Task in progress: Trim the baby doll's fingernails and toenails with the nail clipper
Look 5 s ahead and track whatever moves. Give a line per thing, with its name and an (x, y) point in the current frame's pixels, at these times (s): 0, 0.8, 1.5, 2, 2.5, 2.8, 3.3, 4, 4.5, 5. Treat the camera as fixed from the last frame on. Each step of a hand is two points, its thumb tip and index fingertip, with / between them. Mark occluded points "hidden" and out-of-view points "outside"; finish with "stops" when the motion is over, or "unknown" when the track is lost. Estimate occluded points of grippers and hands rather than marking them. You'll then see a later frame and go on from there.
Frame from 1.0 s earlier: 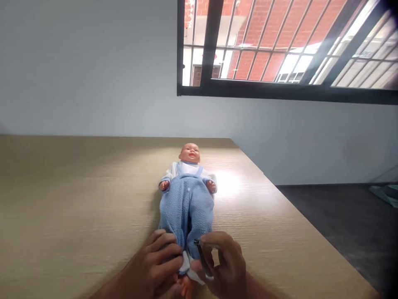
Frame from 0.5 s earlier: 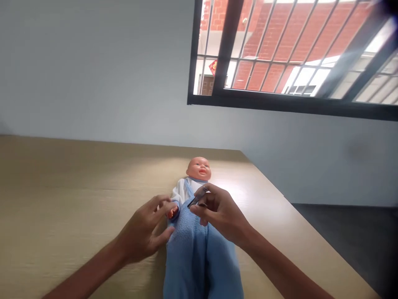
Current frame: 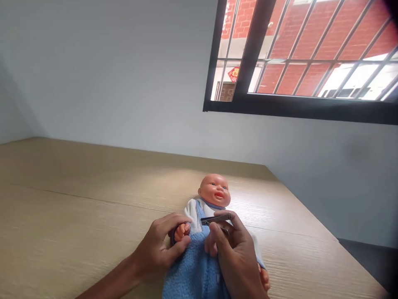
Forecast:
metal nail clipper: (215, 221) (199, 240) (184, 259) (183, 257) (181, 257) (182, 253) (187, 259) (182, 266) (180, 264) (187, 267)
left hand: (190, 238)/(193, 227) (182, 243)/(190, 231) (182, 240)/(189, 233) (182, 241)/(189, 233) (182, 243)/(189, 232) (182, 244)/(190, 234) (181, 245)/(189, 232) (181, 243)/(187, 225) (182, 242)/(189, 230) (183, 240)/(189, 233)

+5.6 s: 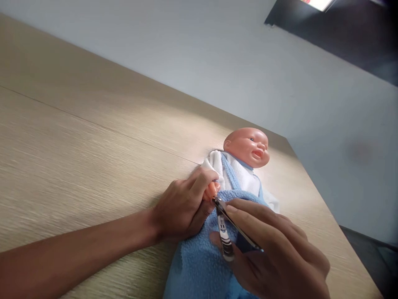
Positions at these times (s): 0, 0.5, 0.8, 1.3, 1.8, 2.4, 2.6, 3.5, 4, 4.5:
metal nail clipper: (226, 226) (224, 228) (217, 225) (215, 220) (214, 219) (213, 217) (213, 217) (207, 219) (217, 224) (217, 217)
right hand: (232, 223)/(225, 214) (226, 226)/(220, 219) (228, 235)/(213, 224) (236, 232)/(210, 226) unknown

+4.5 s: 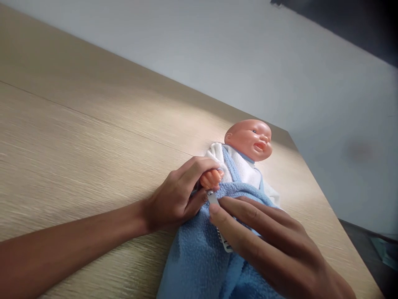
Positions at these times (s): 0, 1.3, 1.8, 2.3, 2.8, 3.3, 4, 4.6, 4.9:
metal nail clipper: (216, 211) (215, 208) (218, 206) hidden (390, 297) outside (300, 282) (304, 290) (314, 293)
left hand: (207, 188)/(225, 169) (208, 187)/(226, 169) (211, 187)/(225, 171) (201, 192)/(203, 196) (293, 246)/(315, 246) (292, 250)/(286, 247) (296, 250)/(280, 241) (298, 249)/(282, 241) (299, 250)/(283, 241)
right hand: (237, 226)/(210, 214) (230, 216)/(211, 209) (230, 215)/(216, 209) outside (351, 279)/outside outside (289, 280)/(308, 292) (295, 282)/(308, 294) (311, 297)/(313, 289)

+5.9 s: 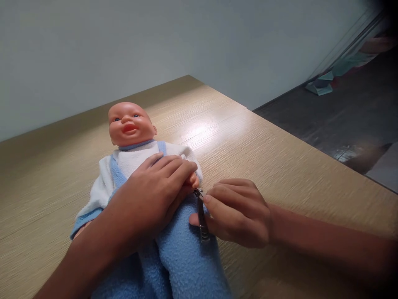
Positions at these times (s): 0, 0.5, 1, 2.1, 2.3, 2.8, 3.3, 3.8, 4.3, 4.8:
metal nail clipper: (202, 214) (193, 215) (192, 214) (192, 215) (200, 214) (198, 212) (198, 212) (200, 211) (201, 207) (208, 197)
left hand: (196, 182)/(195, 183) (194, 184)/(191, 188) (196, 184)/(191, 190) (195, 183)/(191, 188) (196, 181)/(193, 185) (194, 182)/(203, 172) (195, 182)/(196, 186) (195, 183)/(195, 186) (195, 182)/(196, 183) (194, 179)/(199, 172)
right hand: (194, 216)/(204, 208) (194, 209)/(194, 215) (192, 212)/(192, 216) (188, 212)/(192, 214) (192, 214)/(203, 208) (192, 210)/(201, 207) (191, 210)/(199, 207) (196, 213)/(203, 207) (193, 209)/(204, 210) (196, 206)/(204, 194)

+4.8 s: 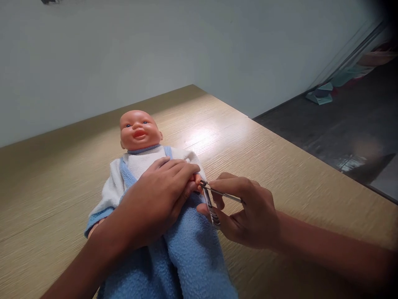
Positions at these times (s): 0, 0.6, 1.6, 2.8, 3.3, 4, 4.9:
metal nail clipper: (213, 199) (205, 204) (215, 195) (205, 198) (206, 195) (206, 192) hidden
left hand: (199, 182)/(203, 175) (197, 183)/(202, 179) (197, 183)/(198, 186) (194, 183)/(197, 192) (194, 185)/(197, 192) (194, 187)/(199, 190) outside
right hand: (202, 207)/(209, 195) (201, 202)/(202, 207) (203, 203)/(207, 187) (200, 201)/(195, 191) (202, 198)/(196, 188) (203, 198)/(197, 185) unknown

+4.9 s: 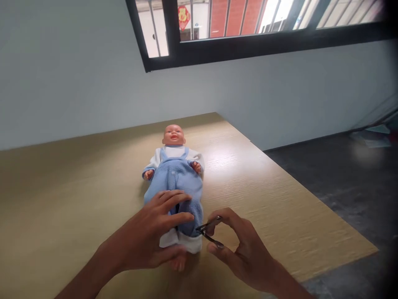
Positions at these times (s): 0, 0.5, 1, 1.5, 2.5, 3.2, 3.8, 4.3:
metal nail clipper: (209, 231) outside outside outside outside outside outside outside
left hand: (184, 241)/(195, 226) (179, 264)/(174, 268) (178, 263)/(174, 266) (176, 259)/(173, 264) (175, 263)/(170, 267) (174, 261)/(170, 265) stops
right hand: (204, 246)/(207, 230) outside/(186, 294) outside outside outside/(172, 294) outside outside/(168, 287) outside/(167, 282)

